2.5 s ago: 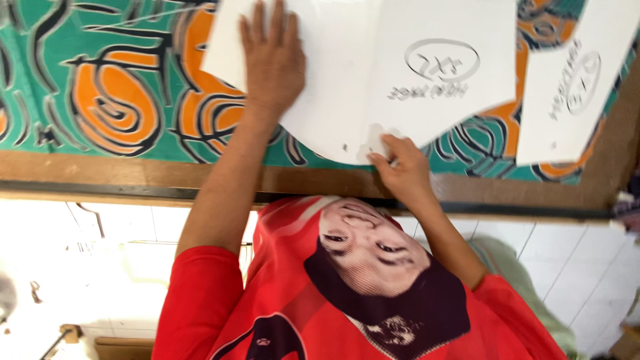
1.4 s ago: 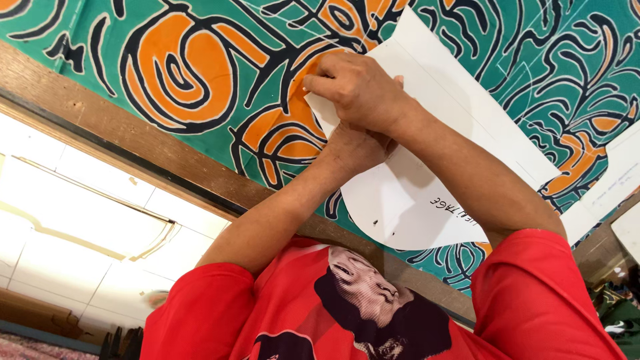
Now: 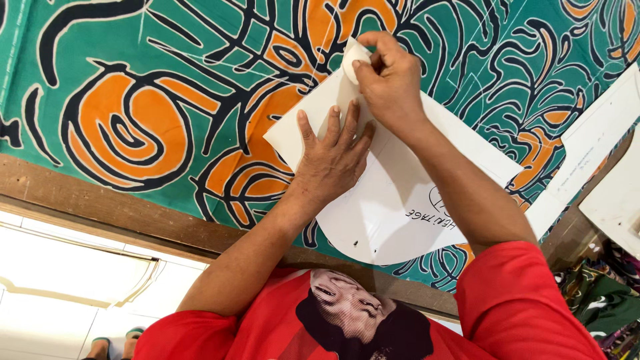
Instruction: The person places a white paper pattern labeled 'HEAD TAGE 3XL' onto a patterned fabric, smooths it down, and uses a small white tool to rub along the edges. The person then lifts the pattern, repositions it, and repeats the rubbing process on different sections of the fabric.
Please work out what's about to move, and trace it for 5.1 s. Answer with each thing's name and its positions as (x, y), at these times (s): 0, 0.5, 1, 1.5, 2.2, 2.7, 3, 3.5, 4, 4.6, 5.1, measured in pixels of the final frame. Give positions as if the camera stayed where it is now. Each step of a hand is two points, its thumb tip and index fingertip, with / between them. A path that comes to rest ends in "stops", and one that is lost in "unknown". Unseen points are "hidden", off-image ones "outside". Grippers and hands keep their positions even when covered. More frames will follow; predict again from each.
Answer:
small white tailor's chalk: (354, 63) (353, 55) (375, 21) (346, 32) (539, 146) (575, 149) (568, 144) (591, 166) (578, 170) (570, 177) (576, 179)
left hand: (367, 150)/(369, 124) (367, 152)/(372, 119) (361, 150)/(366, 122) (355, 148)/(365, 119) (362, 143)/(368, 113) (478, 178)/(508, 162) (528, 182)/(551, 171) (515, 177)/(547, 170) (512, 171)/(545, 169) (513, 184)/(546, 166) (515, 188)/(546, 179)
right hand: (356, 60)/(358, 46) (356, 53)/(359, 47) (378, 27)/(383, 8) (359, 43)/(352, 21) (549, 161)/(545, 148) (576, 159)/(579, 151) (562, 154)/(569, 148) (588, 174)/(595, 169) (577, 171)/(584, 169) (565, 184)/(573, 178) (568, 187)/(583, 179)

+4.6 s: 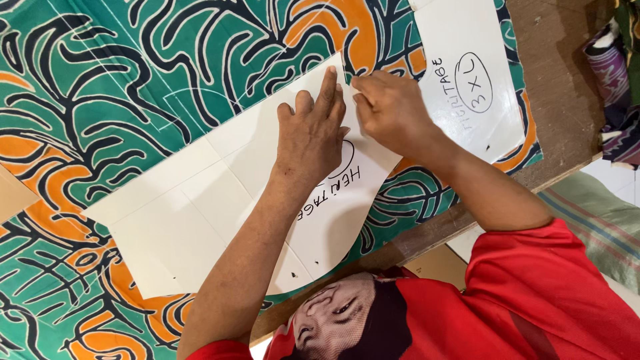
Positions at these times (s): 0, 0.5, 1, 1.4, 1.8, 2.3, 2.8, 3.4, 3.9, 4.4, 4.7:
small white tailor's chalk: (351, 83) (354, 79) (414, 137) (413, 126) (401, 121) (428, 185) (229, 274) (166, 257) (172, 244) (163, 250) (158, 256)
left hand: (340, 134)/(335, 92) (346, 133)/(351, 98) (329, 129)/(349, 102) (366, 157)/(385, 138) (368, 159)/(394, 142) (314, 175)/(337, 146) (118, 250)/(118, 238) (161, 228)/(154, 214) (163, 225)/(153, 212) (169, 224)/(154, 209) (177, 233)/(156, 207)
right hand: (357, 92)/(355, 78) (364, 91)/(356, 72) (427, 150)/(413, 136) (429, 138)/(418, 122) (412, 139)/(404, 122) (433, 188)/(434, 185) (234, 274)/(231, 262) (173, 259)/(162, 253) (173, 246)/(172, 239) (171, 252)/(159, 245) (174, 255)/(156, 260)

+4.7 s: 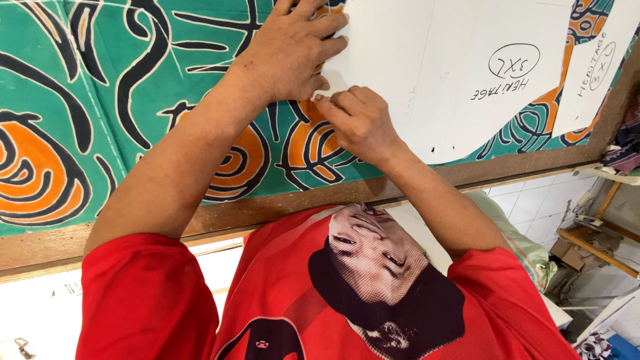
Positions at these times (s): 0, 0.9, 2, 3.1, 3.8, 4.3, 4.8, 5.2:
small white tailor's chalk: (320, 96) (378, 133) (360, 153) (307, 148) (350, 148) (339, 152) (398, 123) (447, 94)
left hand: (321, 82)/(341, 39) (324, 101)/(359, 73) (280, 103)/(293, 85) (302, 131)/(309, 105) (315, 137)/(331, 117) (319, 143)/(343, 117) (309, 144)/(349, 121) (308, 155)/(350, 123)
right hand: (336, 109)/(320, 99) (387, 135)/(384, 126) (367, 172)/(357, 161) (320, 160)/(308, 151) (366, 156)/(353, 149) (353, 167)/(345, 155) (410, 131)/(406, 123) (459, 102)/(453, 92)

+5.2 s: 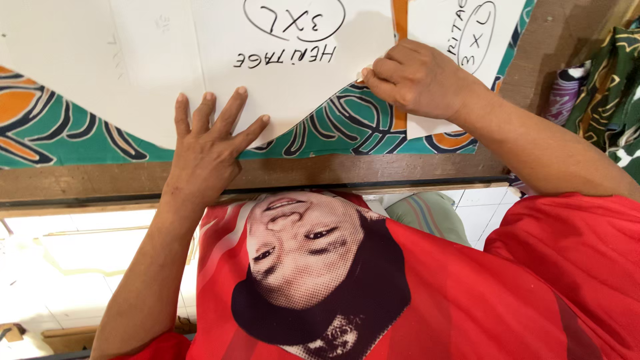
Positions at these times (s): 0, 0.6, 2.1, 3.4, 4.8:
white paper sleeve pattern labeled HERITAGE 3XL: (198, 35) (198, 35) (168, 40) (158, 55) outside
small white tailor's chalk: (363, 75) (406, 55) hidden hidden (326, 50)
left hand: (231, 158)/(267, 120) (229, 153)/(268, 120) (232, 153)/(215, 128) (155, 274)/(150, 262) outside
right hand: (380, 82)/(368, 72) (431, 63)/(416, 53) (369, 25)/(375, 21) (386, 9)/outside (303, 9)/outside

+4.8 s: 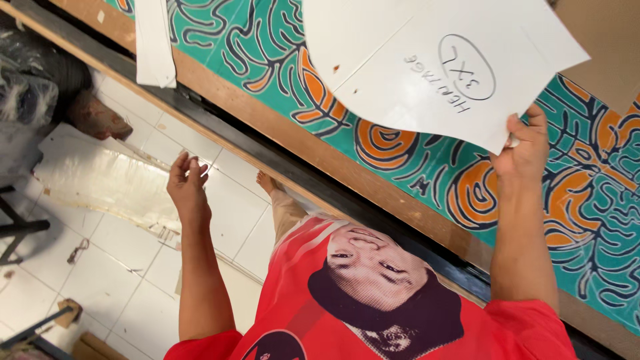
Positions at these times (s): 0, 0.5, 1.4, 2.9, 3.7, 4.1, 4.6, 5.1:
white paper sleeve pattern labeled HERITAGE 3XL: (425, 50) (403, 73) (368, 86) (375, 65) (369, 63) (367, 83) (367, 90) (367, 95)
long narrow white pattern strips: (153, 30) (259, 68) (167, 50) (201, 28) stops
left hand: (194, 162)/(188, 153) (254, 135)/(249, 134) (140, 94)/(131, 90) (322, 146)/(328, 138) (316, 139)/(322, 130) (310, 127)/(316, 118) (313, 125)/(308, 100) (312, 126)/(304, 99)
right hand: (511, 114)/(521, 104) (506, 114)/(512, 102) (477, 118)/(481, 104) (478, 138)/(493, 129) (463, 149)/(481, 140) (461, 149)/(481, 135) (456, 149)/(478, 137) (456, 156)/(482, 139)

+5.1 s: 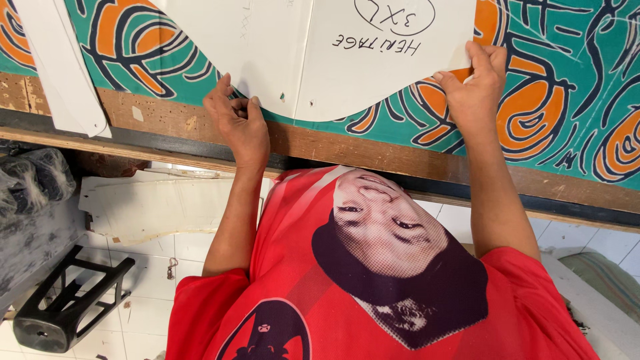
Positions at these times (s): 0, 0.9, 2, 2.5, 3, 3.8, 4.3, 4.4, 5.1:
white paper sleeve pattern labeled HERITAGE 3XL: (310, 35) (312, 25) outside (327, 5) stops
left hand: (255, 101)/(230, 73) (255, 105)/(232, 74) (321, 10)/outside outside (334, 0)/outside outside outside outside outside
right hand: (438, 78)/(467, 45) (435, 79)/(465, 50) (441, 81)/(469, 59) (436, 70)/(460, 48) (357, 49)/(374, 2) (351, 51)/outside outside outside outside

